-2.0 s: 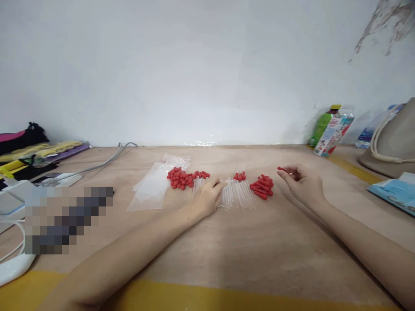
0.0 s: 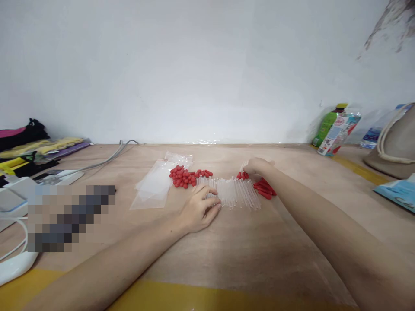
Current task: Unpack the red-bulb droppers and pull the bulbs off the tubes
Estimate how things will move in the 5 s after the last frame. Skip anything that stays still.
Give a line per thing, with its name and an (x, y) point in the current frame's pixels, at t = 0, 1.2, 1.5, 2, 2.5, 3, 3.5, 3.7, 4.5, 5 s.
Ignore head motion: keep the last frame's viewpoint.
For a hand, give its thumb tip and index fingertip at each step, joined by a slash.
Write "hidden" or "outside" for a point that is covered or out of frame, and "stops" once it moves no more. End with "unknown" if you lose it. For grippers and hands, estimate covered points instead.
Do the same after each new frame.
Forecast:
red rubber bulb: (246, 175) (246, 199) (242, 201) (240, 204) (260, 185) (280, 171) (278, 175) hidden hidden hidden
clear dropper tube: (246, 168) (233, 197) (233, 201) (232, 205) (223, 195) (245, 178) (250, 185) hidden hidden hidden
left hand: (219, 205)/(222, 204) (224, 204)/(227, 192) (233, 201)/(237, 197) (231, 205)/(232, 206) (220, 198)/(223, 197) (242, 182)/(249, 182) (269, 203)/(258, 198) (257, 211)/(252, 198) (222, 206)/(223, 205) (220, 200)/(224, 184)
right hand: (245, 173)/(247, 175) (247, 200)/(244, 198) (243, 201)/(239, 199) (240, 205)/(235, 203) (261, 196)/(255, 192) (280, 172)/(280, 171) (276, 172)/(272, 175) (279, 169)/(276, 174) (241, 178)/(245, 178) (248, 180)/(246, 171)

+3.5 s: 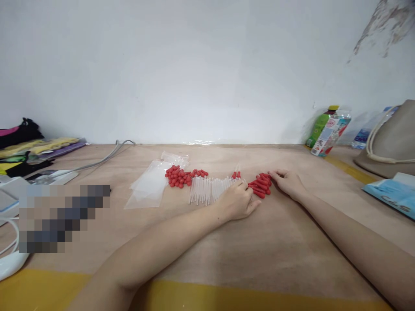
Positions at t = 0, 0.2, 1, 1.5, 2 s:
clear dropper with red bulb: (239, 173) (239, 173) (237, 173) (237, 177) (231, 197)
left hand: (262, 202)/(251, 197) (250, 210)/(246, 197) (216, 205)/(218, 204) (214, 199)/(218, 183) (220, 202)/(226, 194)
right hand: (270, 172)/(267, 175) (273, 169)/(270, 174) (236, 178)/(240, 178) (242, 180)/(240, 171) (241, 200)/(237, 198)

